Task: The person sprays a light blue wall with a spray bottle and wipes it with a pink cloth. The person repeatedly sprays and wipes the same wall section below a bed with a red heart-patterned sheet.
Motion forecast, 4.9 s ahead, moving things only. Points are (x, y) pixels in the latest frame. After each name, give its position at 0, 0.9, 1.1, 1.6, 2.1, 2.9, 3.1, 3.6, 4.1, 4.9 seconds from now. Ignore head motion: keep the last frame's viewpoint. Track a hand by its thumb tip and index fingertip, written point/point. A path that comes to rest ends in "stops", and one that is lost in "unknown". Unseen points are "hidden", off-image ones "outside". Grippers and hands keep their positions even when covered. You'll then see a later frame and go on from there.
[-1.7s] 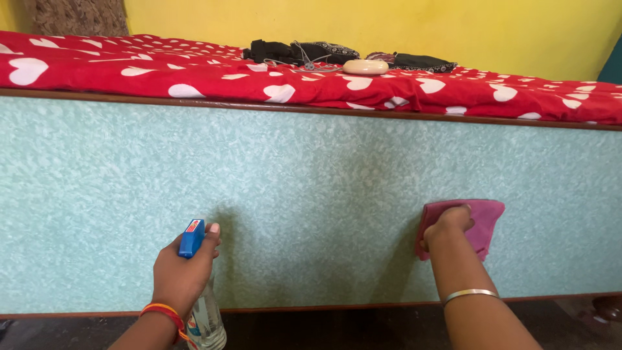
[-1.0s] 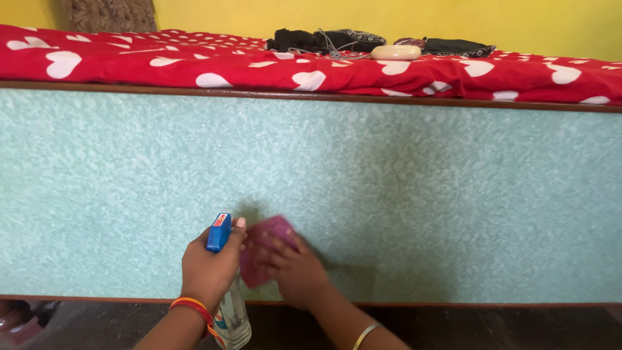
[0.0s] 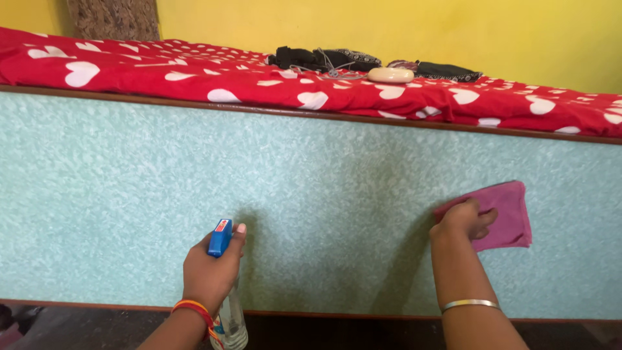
clear spray bottle with blue nozzle: (220, 241) (224, 239) (230, 236) (229, 234) (261, 221) (248, 225) (246, 225) (237, 232) (250, 237) (267, 232)
folded pink cloth: (491, 217) (273, 243) (304, 203) (485, 199) (478, 196) (375, 171) (460, 170) (502, 219) (323, 205) (502, 222)
left hand: (244, 228)/(237, 237) (246, 225)/(243, 234) (252, 223)/(251, 231) (255, 219)/(253, 226) (293, 209)/(285, 217) (274, 215)/(271, 227) (272, 214)/(267, 224) (264, 221)/(257, 229) (275, 228)/(272, 237) (291, 224)/(289, 229)
right hand: (476, 202)/(493, 211) (282, 269)/(265, 257) (315, 232)/(301, 215) (446, 205)/(479, 190) (432, 201)/(468, 187) (370, 210)/(365, 182) (424, 193)/(449, 167) (468, 208)/(501, 208) (327, 242)/(315, 221) (468, 223)/(504, 218)

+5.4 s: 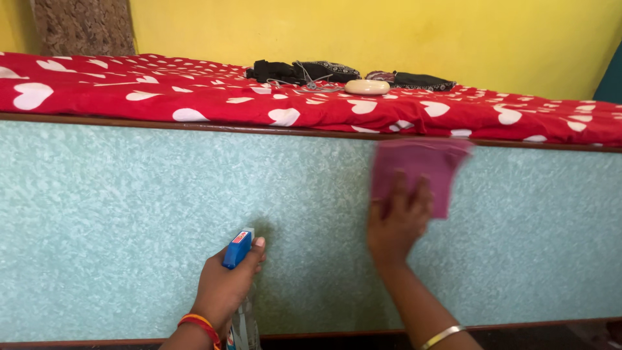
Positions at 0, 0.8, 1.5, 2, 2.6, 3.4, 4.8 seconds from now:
clear spray bottle with blue nozzle: (237, 253) (229, 261) (232, 258) (228, 262) (230, 260) (234, 263) (243, 262)
folded pink cloth: (416, 176) (306, 186) (482, 220) (277, 198) (363, 176) (459, 196) (460, 242)
left hand: (263, 241)/(256, 249) (256, 250)/(249, 259) (258, 247)/(257, 263) (255, 251)/(253, 262) (255, 251)/(255, 258) (260, 253)/(258, 268) (267, 252)/(267, 271)
right hand: (377, 200)/(401, 173) (315, 224)/(304, 198) (446, 211)/(470, 208) (274, 245)/(266, 224) (352, 213)/(352, 186) (414, 204)/(447, 191) (446, 233)/(483, 247)

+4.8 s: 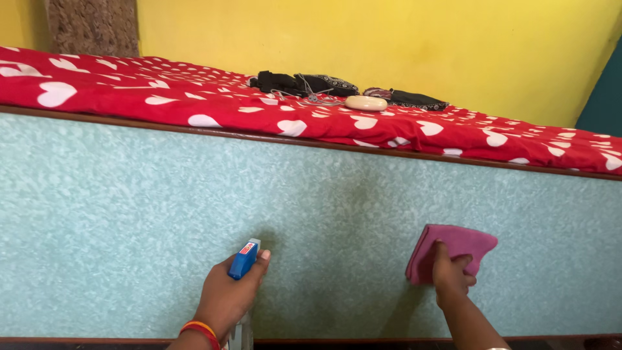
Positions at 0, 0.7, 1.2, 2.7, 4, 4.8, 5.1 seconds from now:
clear spray bottle with blue nozzle: (243, 263) (226, 269) (234, 269) (235, 272) (249, 266) (239, 272) (243, 267)
folded pink cloth: (451, 253) (292, 227) (321, 201) (263, 245) (468, 221) (289, 234) (388, 214)
left hand: (267, 254)/(266, 273) (251, 262)/(248, 269) (258, 262)/(252, 272) (262, 262)/(254, 269) (272, 257)/(267, 265) (263, 265)/(258, 270) (266, 260)/(262, 268)
right hand: (438, 243)/(473, 258) (283, 264)/(276, 225) (316, 230)/(317, 194) (273, 289)/(251, 266) (436, 212)/(476, 203) (305, 265)/(276, 247) (366, 250)/(375, 213)

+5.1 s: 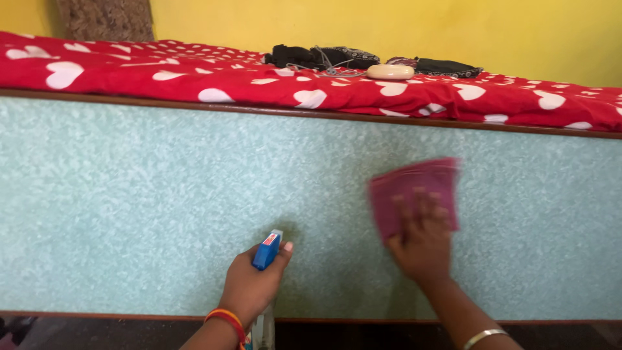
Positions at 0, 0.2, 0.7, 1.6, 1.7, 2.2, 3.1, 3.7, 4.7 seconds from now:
clear spray bottle with blue nozzle: (266, 254) (267, 251) (263, 253) (242, 261) (238, 257) (233, 252) (354, 234) (423, 172) (252, 246)
folded pink cloth: (415, 197) (506, 219) (473, 190) (229, 236) (226, 210) (339, 147) (525, 242) (522, 247) (460, 204)
left hand: (289, 247)/(285, 254) (290, 244)/(285, 252) (286, 246)/(281, 253) (266, 254)/(261, 260) (261, 247)/(256, 247) (257, 239)/(252, 253) (381, 224)/(368, 234) (454, 150)/(427, 193) (275, 224)/(271, 238)
right hand: (392, 236)/(401, 197) (457, 231)/(502, 211) (426, 191)/(474, 175) (241, 268)/(225, 247) (235, 255)/(215, 225) (317, 183)/(322, 142) (505, 225)/(534, 233) (496, 232)/(529, 238) (411, 217)/(445, 192)

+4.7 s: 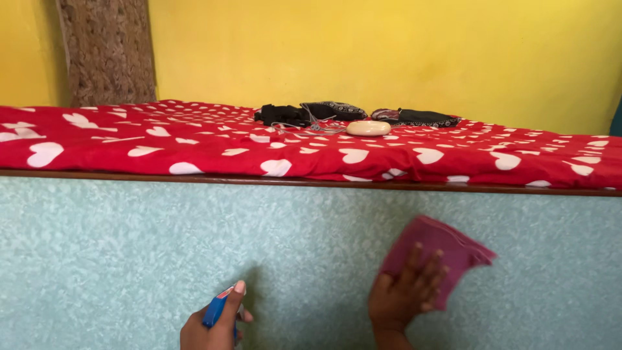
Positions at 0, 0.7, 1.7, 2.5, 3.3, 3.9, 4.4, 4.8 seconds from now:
clear spray bottle with blue nozzle: (217, 310) (197, 317) (225, 324) (228, 327) (225, 318) (221, 319) (229, 317) (194, 315)
folded pink cloth: (435, 259) (305, 253) (408, 214) (458, 225) (372, 255) (352, 281) (461, 325) (290, 311)
left hand: (240, 285)/(240, 298) (220, 287)/(221, 304) (250, 297)/(250, 320) (253, 300)/(253, 320) (247, 298)/(251, 317) (242, 297)/(247, 317) (250, 296)/(253, 321) (215, 294)/(222, 316)
right hand: (387, 272)/(419, 246) (306, 291)/(292, 261) (369, 221)/(403, 195) (422, 225)/(457, 203) (336, 257)/(362, 235) (334, 306)/(345, 278) (447, 304)/(468, 319) (253, 346)/(284, 303)

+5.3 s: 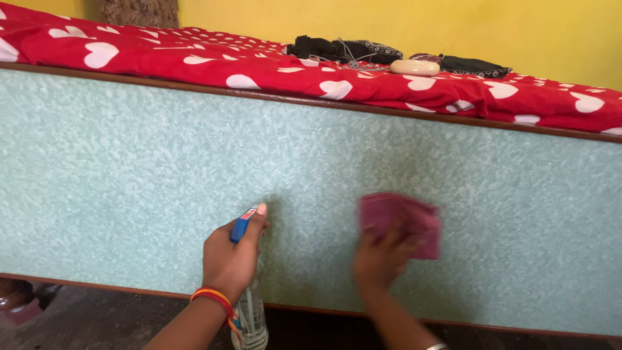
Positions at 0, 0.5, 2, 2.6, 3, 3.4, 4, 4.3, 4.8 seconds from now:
folded pink cloth: (400, 225) (505, 238) (493, 183) (317, 172) (505, 161) (556, 239) (337, 183) (295, 232) (471, 194)
left hand: (264, 210)/(266, 233) (265, 211)/(267, 235) (254, 214)/(257, 236) (254, 215)/(256, 240) (259, 216)/(261, 239) (260, 215)/(264, 238) (264, 220)/(264, 243) (262, 220)/(259, 245) (261, 212)/(260, 236)
right hand: (371, 230)/(404, 219) (496, 226)/(520, 234) (463, 180)/(502, 166) (308, 199)/(304, 170) (471, 181)/(500, 157) (553, 231)/(594, 232) (318, 215)/(308, 181) (279, 262)/(261, 248) (440, 212)/(463, 183)

